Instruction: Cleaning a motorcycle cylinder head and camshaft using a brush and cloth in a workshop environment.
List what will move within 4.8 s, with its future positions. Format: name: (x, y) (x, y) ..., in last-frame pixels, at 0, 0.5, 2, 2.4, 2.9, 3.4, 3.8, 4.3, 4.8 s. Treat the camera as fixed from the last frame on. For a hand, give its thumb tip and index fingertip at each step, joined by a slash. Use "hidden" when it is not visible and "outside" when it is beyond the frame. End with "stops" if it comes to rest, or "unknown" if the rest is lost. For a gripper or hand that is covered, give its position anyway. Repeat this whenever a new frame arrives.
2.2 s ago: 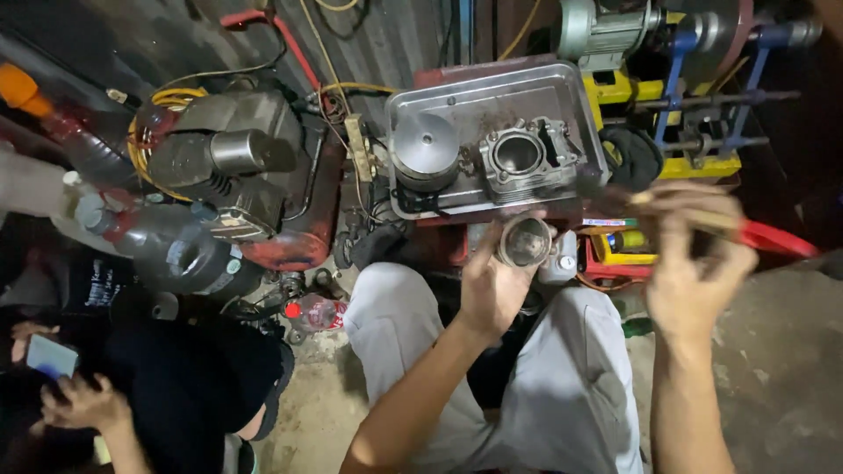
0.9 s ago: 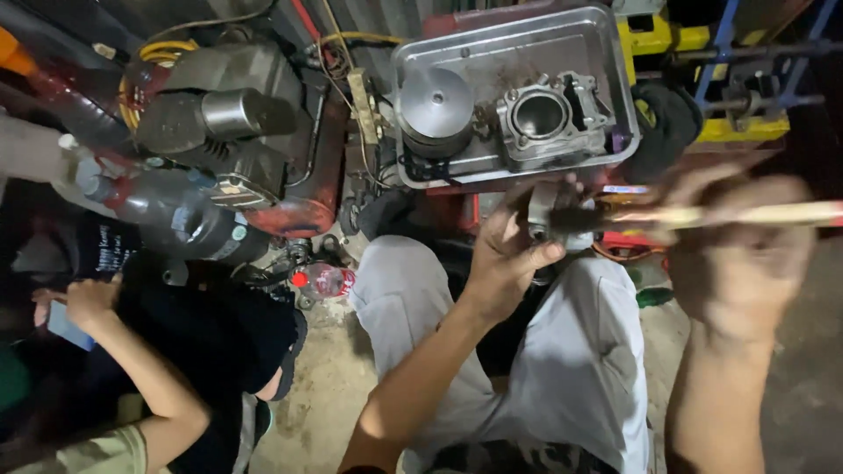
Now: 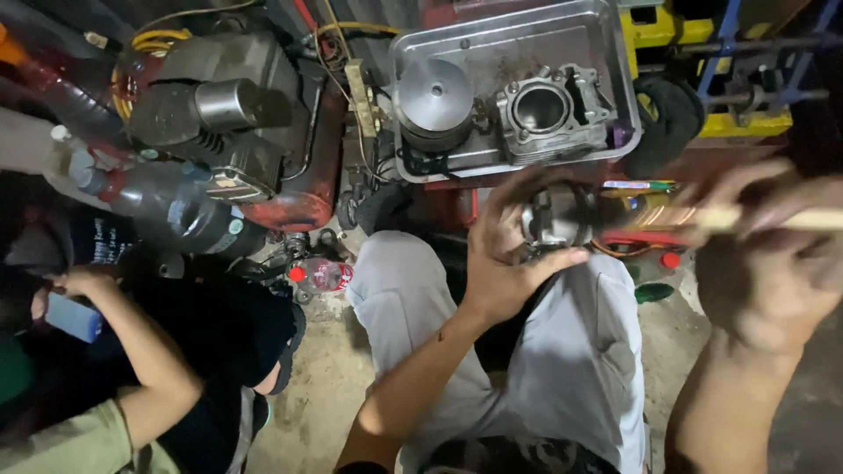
round metal piston: (557, 217) (558, 212) (550, 220) (544, 215) (546, 227) (541, 228) (549, 214) (536, 203) (549, 211)
wooden paintbrush with red-tipped handle: (718, 217) (735, 211) (685, 239) (673, 225) (696, 223) (699, 199) (692, 211) (712, 201) (678, 212)
left hand: (582, 263)/(536, 172) (523, 228)/(553, 182) (514, 196)/(566, 195) (508, 197)/(557, 189) (513, 197)/(563, 207) (513, 194)/(561, 216) (510, 199)/(555, 184) (503, 205)/(537, 180) (515, 211)/(551, 182)
right hand: (740, 236)/(765, 221) (725, 208)/(743, 204) (666, 220)/(677, 223) (652, 227)/(661, 218) (676, 214)/(695, 212) (666, 195)/(671, 196) (682, 206)/(693, 200) (685, 193)/(699, 196) (647, 216)/(653, 207)

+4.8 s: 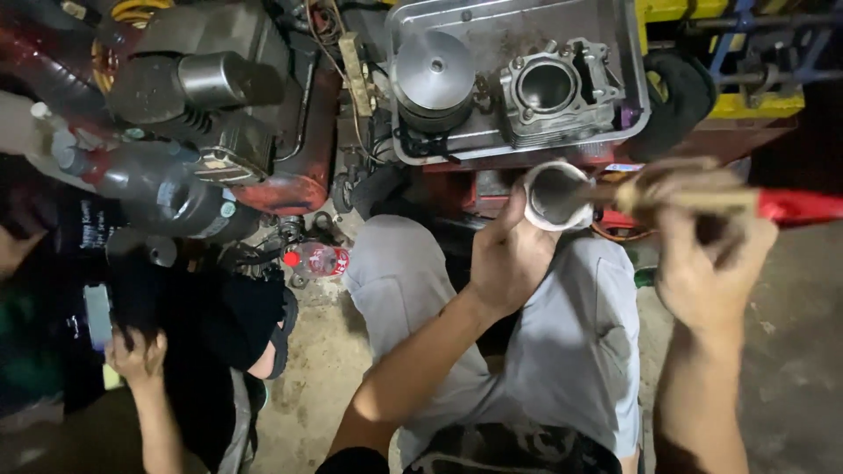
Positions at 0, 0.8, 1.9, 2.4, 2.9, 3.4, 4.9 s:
wooden paintbrush with red-tipped handle: (698, 200) (721, 196) (776, 156) (704, 153) (727, 161) (745, 163) (602, 207)
left hand: (522, 196)/(562, 166) (520, 192)/(562, 165) (526, 194)/(564, 160) (520, 193)/(555, 156) (519, 208)/(551, 156) (522, 206)/(547, 160) (533, 184)/(529, 168)
right hand: (663, 203)/(672, 194) (691, 187)/(699, 182) (720, 155)/(727, 156) (670, 174)/(678, 164) (711, 162)/(715, 150) (720, 164)/(739, 165) (531, 232)/(569, 179)

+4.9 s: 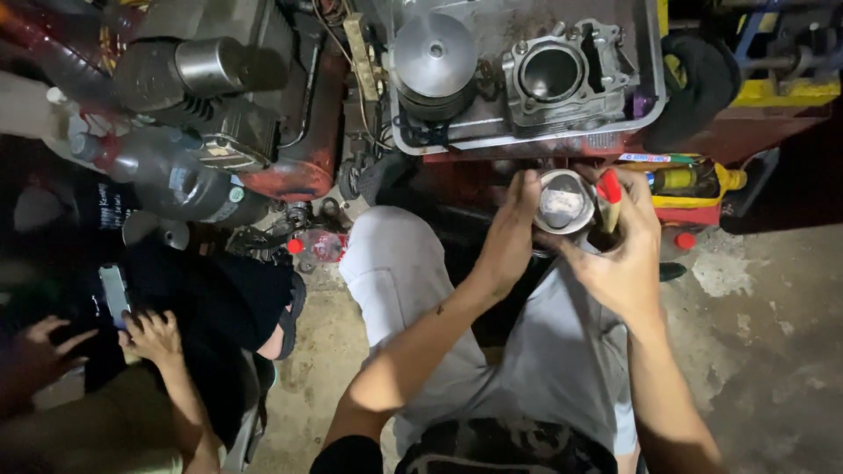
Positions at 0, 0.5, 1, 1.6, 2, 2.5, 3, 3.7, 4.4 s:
round metal piston: (562, 201) (592, 81) (554, 68) stops
wooden paintbrush with red-tipped handle: (609, 208) (634, 67) (580, 51) (571, 55) (642, 116) (658, 135) (585, 237) (544, 206) (542, 201)
steel camshaft: hidden hidden hidden hidden hidden hidden (563, 213) (551, 221) (547, 222)
left hand: (537, 181)/(535, 164) (519, 112)/(516, 87) (498, 125)/(503, 99) (447, 138)/(437, 116) (492, 130)/(473, 116) (511, 140)/(488, 111) (594, 227)/(573, 190) (540, 194)/(558, 188) (539, 194)/(552, 197)
right hand: (533, 231)/(574, 177) (572, 109)/(606, 58) (544, 93)/(574, 44) (542, 98)/(570, 33) (590, 114)/(628, 83) (617, 131)/(636, 113) (569, 258)/(560, 260) (634, 66)/(625, 14) (637, 47)/(640, 24)

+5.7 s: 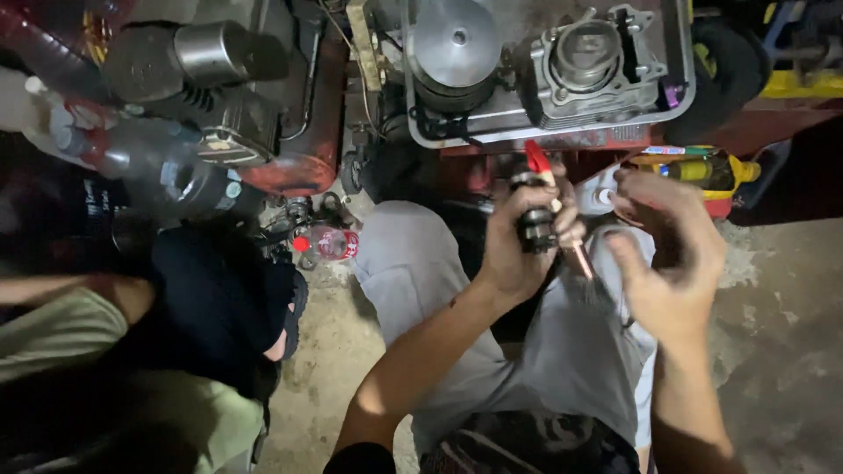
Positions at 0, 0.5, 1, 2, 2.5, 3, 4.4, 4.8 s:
wooden paintbrush with red-tipped handle: (564, 224) (711, 197) (731, 217) (731, 222) (752, 217) (758, 35) hidden hidden
steel camshaft: (533, 213) (532, 215) (548, 209) (561, 214) (554, 212) (540, 210) (552, 213) (551, 202)
black and yellow cloth: (727, 74) (727, 74) (727, 74) (727, 74) (727, 74) hidden (598, 229) (581, 235)
left hand: (547, 196)/(558, 169) (543, 202)/(562, 142) (516, 156)/(581, 150) (547, 171)/(587, 159) (523, 163)/(586, 144) (526, 160)/(562, 160) (543, 170)/(582, 153) (551, 178)/(571, 153)
right hand: (587, 244)/(615, 202) (668, 232)/(646, 217) (618, 187)/(655, 182) (618, 223)/(649, 204) (641, 199)/(683, 189) (729, 70)/(740, 50) (613, 248)/(621, 235) (537, 235)/(579, 215)

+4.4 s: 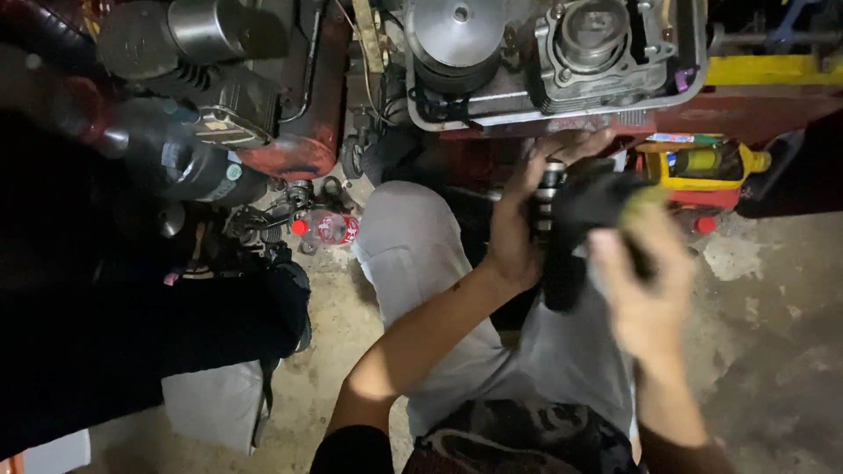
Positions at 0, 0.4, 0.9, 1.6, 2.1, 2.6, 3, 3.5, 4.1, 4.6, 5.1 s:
steel camshaft: (548, 200) (547, 189) (575, 171) (577, 190) (578, 202) (562, 198) (552, 195) (526, 189) (537, 184) (546, 179) (553, 188)
black and yellow cloth: (595, 217) (576, 222) (615, 181) (608, 195) (656, 188) (605, 190) (629, 176) (632, 218) (594, 216) (589, 213) (663, 183)
left hand: (539, 155)/(579, 139) (547, 164)/(568, 139) (576, 175)/(569, 128) (556, 149)/(569, 141) (560, 169)/(594, 139) (553, 196)/(562, 159) (544, 199)/(542, 163) (510, 167)/(532, 154) (546, 200)/(547, 120) (557, 182)/(560, 149) (534, 178)/(547, 162)
right hand: (610, 237)/(618, 223) (532, 221)/(575, 201) (591, 190)/(611, 169) (552, 190)/(594, 206) (607, 175)/(644, 183) (559, 219)/(581, 206) (575, 199)/(618, 187) (630, 235)/(645, 218) (584, 209)/(602, 180) (574, 208)/(601, 170) (686, 182)/(688, 150)

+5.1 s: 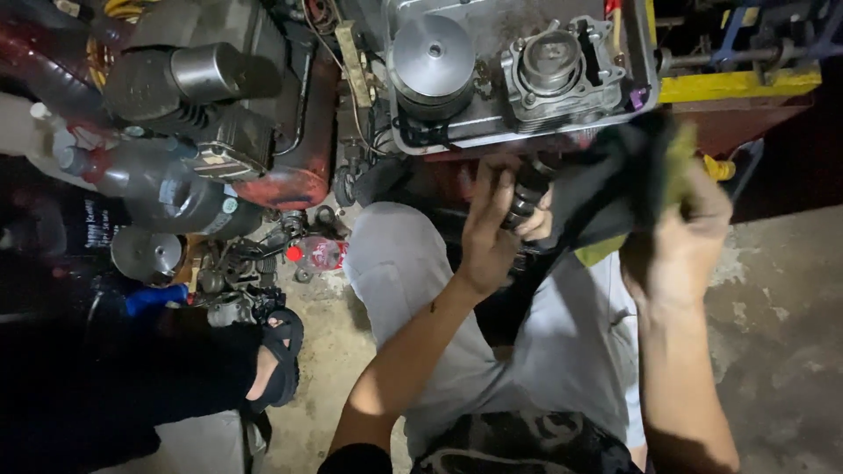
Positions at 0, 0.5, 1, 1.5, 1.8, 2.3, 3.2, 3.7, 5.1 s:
steel camshaft: (528, 192) (533, 175) (536, 161) (550, 164) (537, 189) (541, 184) (558, 185) (536, 188) hidden
black and yellow cloth: (626, 182) (561, 214) (576, 207) (576, 186) (583, 195) (565, 191) (562, 237) (597, 215) (559, 211)
left hand: (510, 185)/(520, 169) (528, 194)/(523, 165) (533, 211)/(529, 164) (534, 203)/(539, 150) (511, 180)/(531, 141) (520, 183)/(530, 139) (525, 193)/(561, 171) (520, 180)/(536, 156) (529, 194)/(540, 148)
right hand: (647, 179)/(646, 151) (553, 199)/(560, 206) (572, 196)/(578, 178) (546, 187)/(567, 175) (577, 174)/(577, 188) (539, 194)/(553, 189) (536, 227)/(557, 180) (597, 207)/(609, 196) (548, 221)/(568, 173)

